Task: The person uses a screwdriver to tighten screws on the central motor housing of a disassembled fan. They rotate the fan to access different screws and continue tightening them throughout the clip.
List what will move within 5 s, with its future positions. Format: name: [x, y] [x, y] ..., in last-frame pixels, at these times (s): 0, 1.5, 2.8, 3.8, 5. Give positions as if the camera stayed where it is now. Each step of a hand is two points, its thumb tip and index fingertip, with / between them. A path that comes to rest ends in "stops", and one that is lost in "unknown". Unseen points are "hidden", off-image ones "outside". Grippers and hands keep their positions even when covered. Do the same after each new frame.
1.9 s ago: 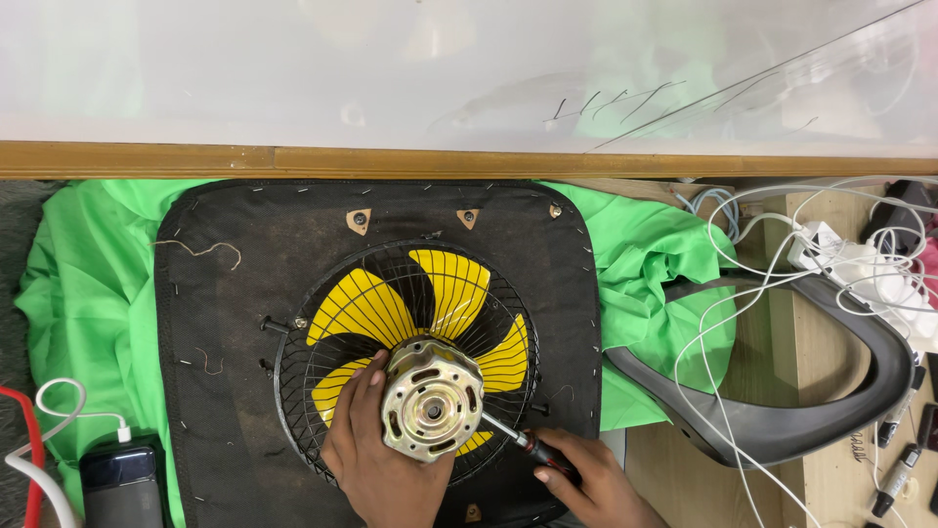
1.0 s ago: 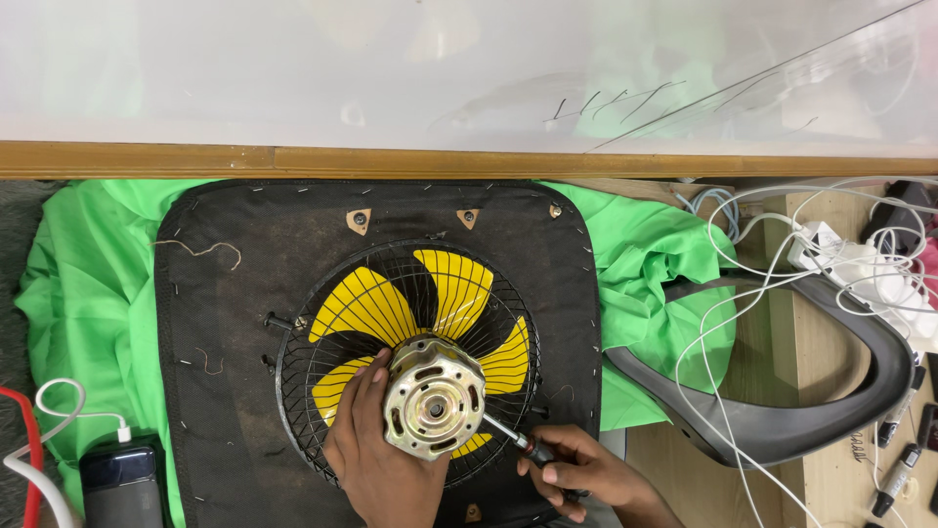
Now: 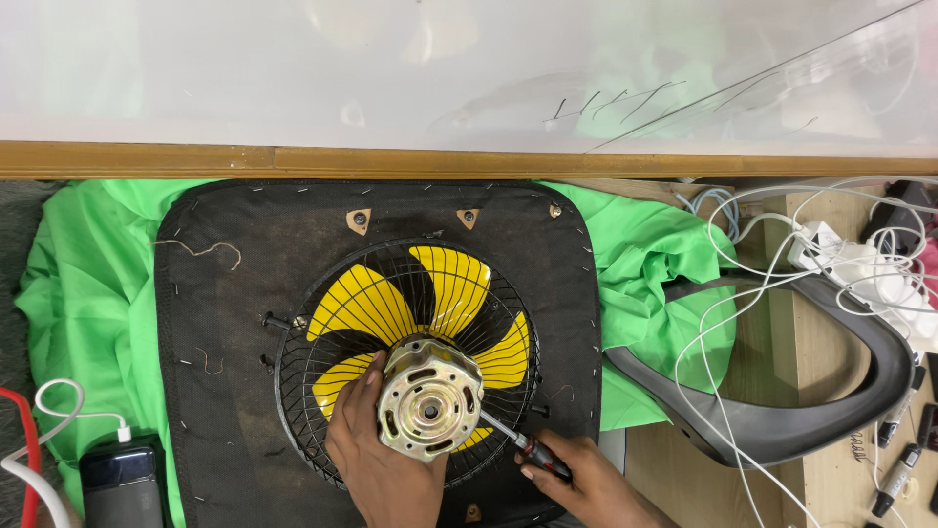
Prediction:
right hand: [526, 473]/[522, 458] [532, 461]/[545, 423] [534, 471]/[531, 445] [538, 469]/[536, 440] [533, 462]/[534, 436]

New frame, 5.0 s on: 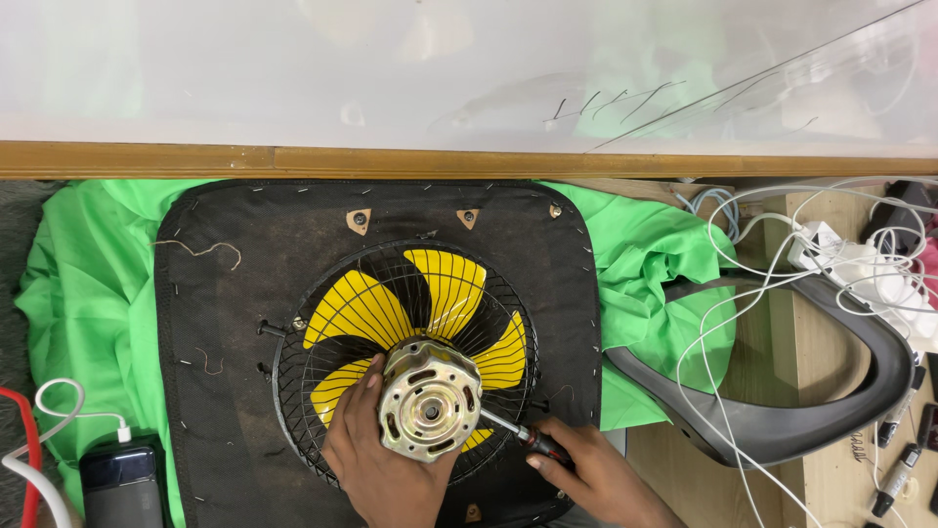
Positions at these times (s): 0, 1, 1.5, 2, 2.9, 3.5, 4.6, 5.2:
screwdriver with black and red handle: [529, 437] [529, 446] [529, 449] [528, 444] [531, 445] [535, 447] [549, 377] [551, 400]
left hand: [470, 417]/[374, 375] [474, 425]/[385, 380] [475, 425]/[393, 384] [468, 423]/[387, 384] [469, 422]/[384, 382] [465, 425]/[382, 379] [446, 445]/[296, 457] [486, 454]/[474, 432]
right hand: [532, 463]/[533, 436] [524, 471]/[524, 472] [517, 471]/[525, 477] [511, 456]/[527, 463] [528, 469]/[537, 472] [560, 461]/[529, 466] [568, 403]/[566, 374] [587, 410]/[583, 388]

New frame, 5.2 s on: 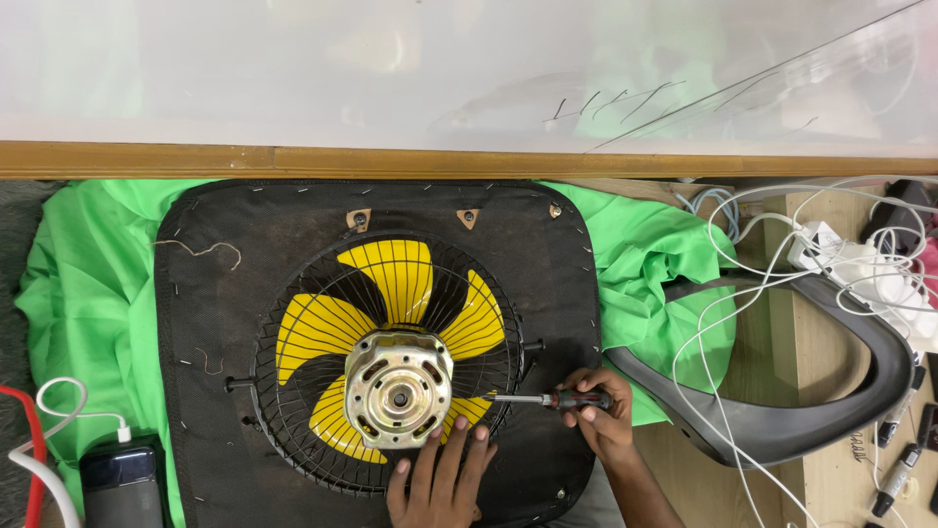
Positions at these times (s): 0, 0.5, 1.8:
fan with yellow blades, wire guard and metal motor: [391, 365] [354, 320] [353, 322]
screwdriver with black and red handle: [551, 399] [551, 386] [498, 365]
left hand: [487, 453]/[475, 432] [471, 389]/[443, 374] [446, 401]/[444, 379]
right hand: [587, 409]/[583, 387] [601, 409]/[589, 386] [559, 376]/[546, 361]

